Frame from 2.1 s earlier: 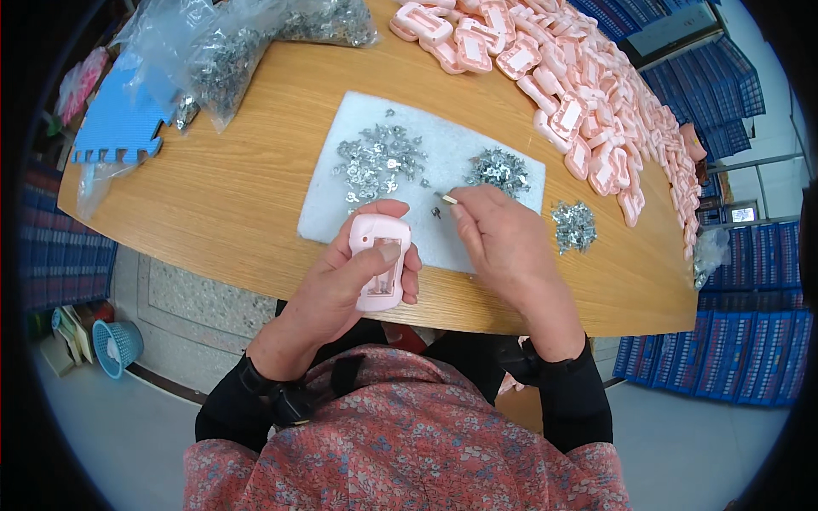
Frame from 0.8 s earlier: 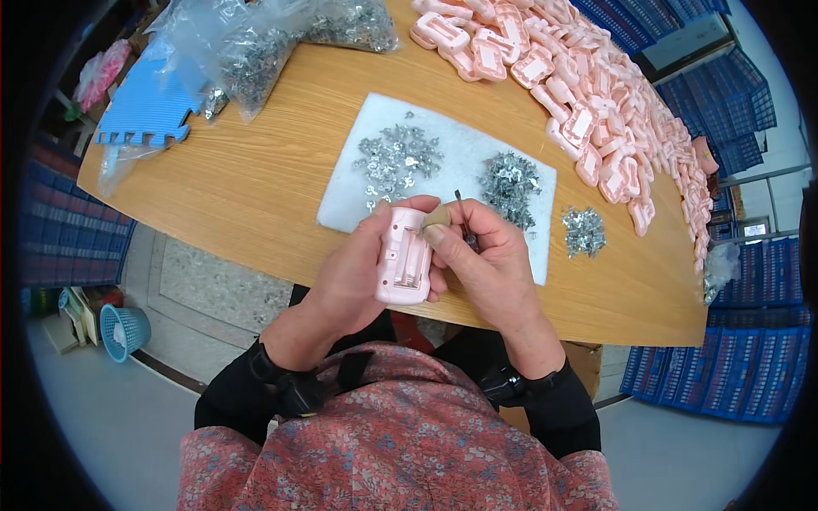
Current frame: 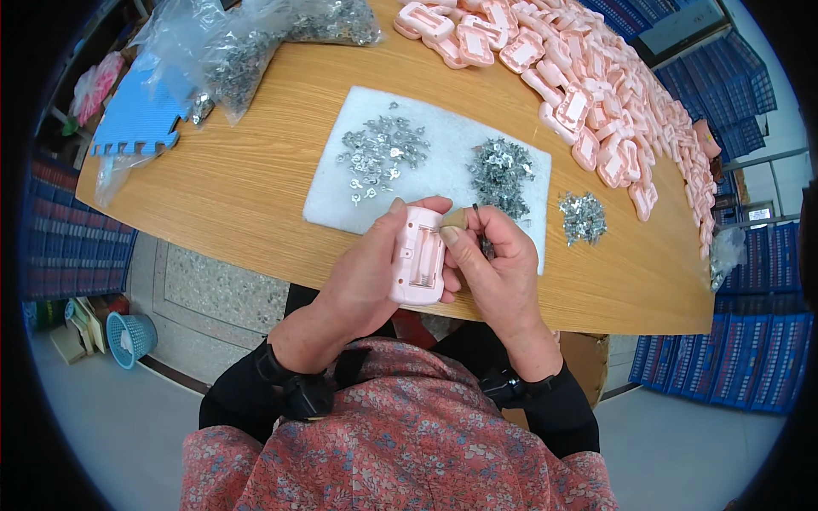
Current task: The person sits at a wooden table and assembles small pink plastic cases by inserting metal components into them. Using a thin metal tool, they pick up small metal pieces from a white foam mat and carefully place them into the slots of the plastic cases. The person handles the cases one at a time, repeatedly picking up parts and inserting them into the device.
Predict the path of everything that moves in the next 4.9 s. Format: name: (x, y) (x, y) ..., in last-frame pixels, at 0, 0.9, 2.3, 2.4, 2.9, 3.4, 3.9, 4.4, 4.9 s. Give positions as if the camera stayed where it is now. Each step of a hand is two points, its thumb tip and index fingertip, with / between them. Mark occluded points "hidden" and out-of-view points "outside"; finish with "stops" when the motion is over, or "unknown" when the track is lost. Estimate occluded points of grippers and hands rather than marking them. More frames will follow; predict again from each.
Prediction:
pink plastic case: (419, 255) (431, 263) (421, 265) (421, 264) (426, 263) (422, 263) (424, 271) (434, 274) (475, 271)
thin metal tool: (481, 227) hidden (516, 241) (511, 247) (506, 256) (506, 253) (508, 268) (538, 248) (540, 273)
left hand: (393, 199)/(450, 208) (413, 207)/(453, 212) (435, 233)/(462, 245) (432, 231)/(464, 246) (434, 233)/(467, 246) (431, 232)/(463, 245) (436, 242)/(472, 256) (439, 245)/(478, 253) (457, 255)/(459, 201)
right hand: (447, 236)/(455, 235) (458, 244)/(454, 233) (483, 255)/(482, 243) (481, 257)/(482, 245) (476, 265)/(478, 258) (478, 264)/(486, 265) (475, 264)/(477, 250) (496, 265)/(499, 245) (503, 290)/(504, 270)

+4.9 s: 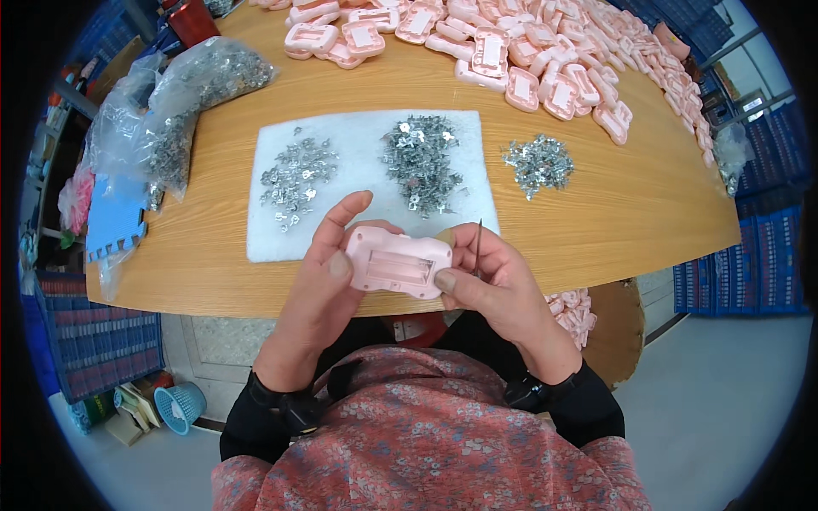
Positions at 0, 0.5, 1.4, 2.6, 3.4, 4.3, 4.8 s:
pink plastic case: (397, 264) (336, 259) (373, 271) (403, 289) (420, 283) (378, 279) (385, 270)
thin metal tool: (478, 245) (485, 177) (407, 226) (432, 229) (452, 224) (447, 228) (486, 223)
left hand: (355, 257)/(369, 199) (302, 214)/(364, 203) (340, 207)/(405, 243) (382, 221)/(438, 270) (414, 263)/(421, 232) (383, 246)/(420, 256) (387, 234)/(443, 253)
right hand: (437, 276)/(437, 253) (480, 194)/(482, 184) (403, 250)/(415, 242) (407, 249)/(415, 252) (425, 248)/(430, 240) (414, 257)/(416, 253) (454, 239)/(447, 231)

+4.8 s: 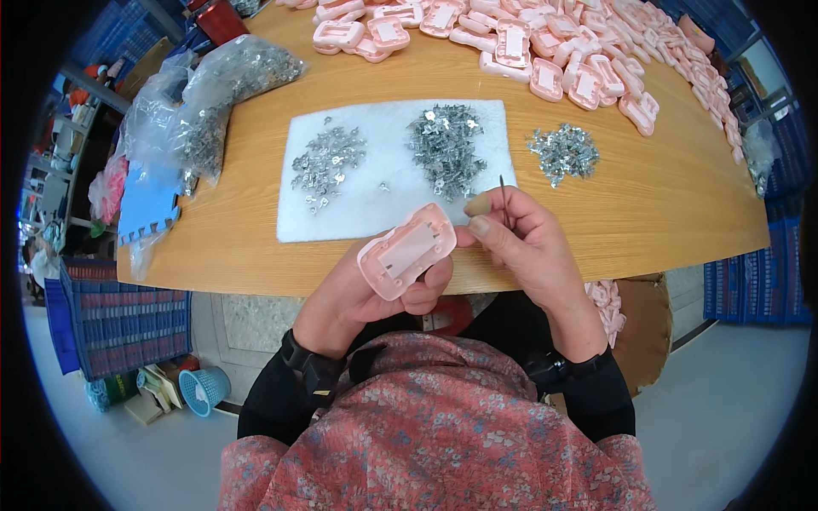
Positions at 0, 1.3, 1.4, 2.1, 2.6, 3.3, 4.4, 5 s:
pink plastic case: (406, 252) (564, 315) (580, 322) hidden hidden hidden hidden hidden
pink plastic case: (387, 33) (387, 33) (387, 33) (387, 33) (387, 33) (455, 95) (379, 237) (388, 224)
thin metal tool: (506, 206) hidden hidden hidden hidden hidden (545, 215) (492, 197)
left hand: (409, 216)/(465, 236) (447, 232)/(460, 225) (447, 235)/(460, 227) (432, 117)/(431, 104) (398, 50)/(403, 29) (446, 85)/(459, 73) (347, 186)/(406, 184) (400, 199)/(425, 187)
right hand: (474, 221)/(468, 214) (573, 334)/(574, 325) (581, 336)/(582, 330) (590, 260)/(591, 257) (556, 224)/(561, 216) (558, 216)/(561, 205) (518, 213)/(523, 205) (467, 209)/(481, 204)

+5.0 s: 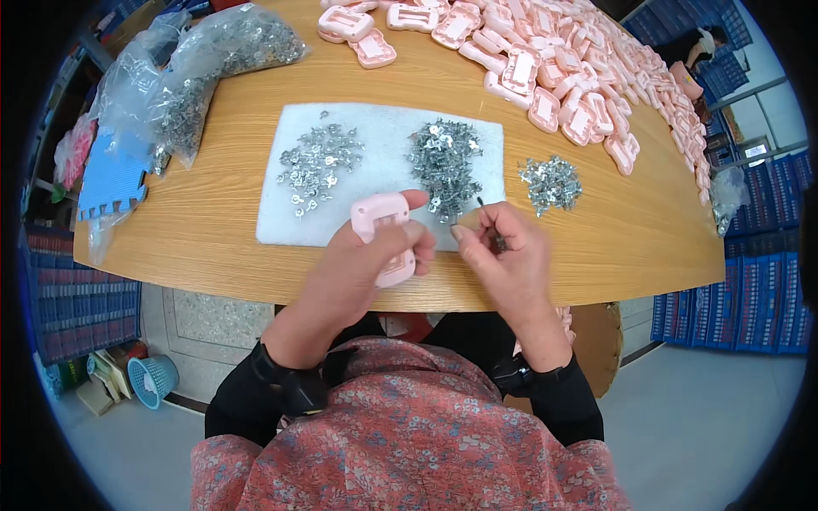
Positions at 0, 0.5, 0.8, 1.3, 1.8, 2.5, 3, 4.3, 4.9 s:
pink plastic case: (385, 238) (404, 235) (406, 242) (410, 244) (414, 255) (413, 273) (417, 203) (436, 268) (437, 268)
thin metal tool: (489, 222) (496, 247) (488, 234) (481, 230) (490, 224) (482, 252) (471, 241) (505, 248) (492, 249)
small metal spring contact: (452, 226) (450, 239) (451, 237) (450, 249) (463, 257) (449, 253) (447, 281) (468, 251) (463, 251)
left hand: (405, 215)/(424, 203) (439, 231)/(444, 203) (440, 238)/(445, 207) (447, 259)/(451, 222) (438, 239)/(459, 228) (393, 202)/(462, 233) (370, 155)/(440, 147) (437, 223)/(465, 223) (441, 225)/(462, 222)
right hand: (463, 231)/(477, 228) (462, 245)/(469, 233) (461, 243)/(469, 232) (462, 257)/(468, 258) (471, 258)/(472, 258) (456, 254)/(455, 246) (451, 275)/(444, 270) (475, 258)/(479, 251) (473, 258)/(481, 253)

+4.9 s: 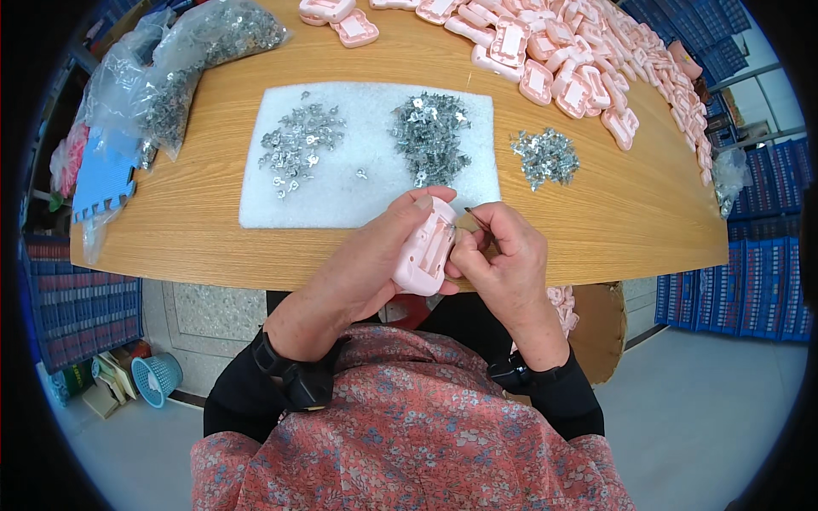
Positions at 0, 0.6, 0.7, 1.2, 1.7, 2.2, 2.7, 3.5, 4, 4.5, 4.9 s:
pink plastic case: (426, 247) (424, 250) (424, 248) (439, 258) (425, 258) (390, 248) (401, 254) (388, 254) (328, 245) (317, 245) (329, 225)
thin metal tool: (482, 225) (461, 220) (465, 217) (501, 204) (499, 207) (473, 212) (493, 236) hidden hidden (335, 155) (373, 156)
left hand: (425, 200)/(450, 197) (417, 199)/(452, 203) (420, 198)/(452, 203) (429, 221)/(445, 206) (428, 221)/(447, 217) (402, 212)/(444, 230) (410, 218)/(442, 242) (397, 233)/(418, 197) (331, 224)/(357, 198) (322, 227)/(342, 188) (338, 203)/(352, 177)
right hand: (463, 235)/(471, 229) (455, 232)/(462, 221) (455, 229)/(464, 219) (466, 220)/(465, 211) (465, 227)/(460, 209) (435, 232)/(438, 229) (444, 237)/(458, 243) (441, 231)/(442, 199) (370, 187)/(369, 173) (359, 171)/(367, 167) (364, 194)/(368, 200)

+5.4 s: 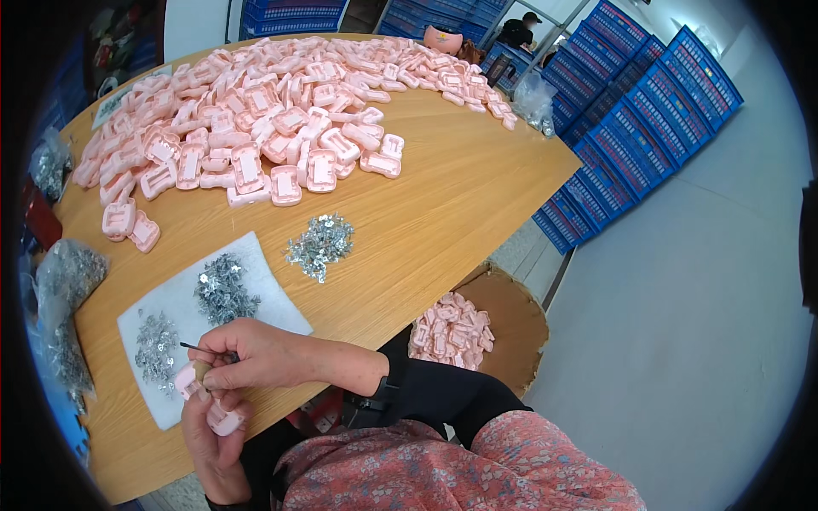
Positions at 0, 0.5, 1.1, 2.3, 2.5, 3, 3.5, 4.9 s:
pink plastic case: (208, 399) (188, 393) (221, 388) (242, 396) (235, 393) (208, 400) stops
thin metal tool: (203, 351) (209, 346) (279, 336) (269, 356) (271, 353) (368, 250) (353, 270) (345, 281)
left hand: (201, 387)/(207, 363) (205, 382)/(176, 350) (177, 363)/(218, 340) (198, 365)/(242, 349) (187, 367)/(232, 349) (167, 372)/(203, 352) stops
right hand: (209, 383)/(213, 382) (217, 378)/(225, 374) (255, 353)/(257, 351) (248, 370)/(251, 362) (251, 365)/(253, 354) (340, 276)/(342, 274) (344, 290)/(350, 287) (352, 284)/(352, 277)

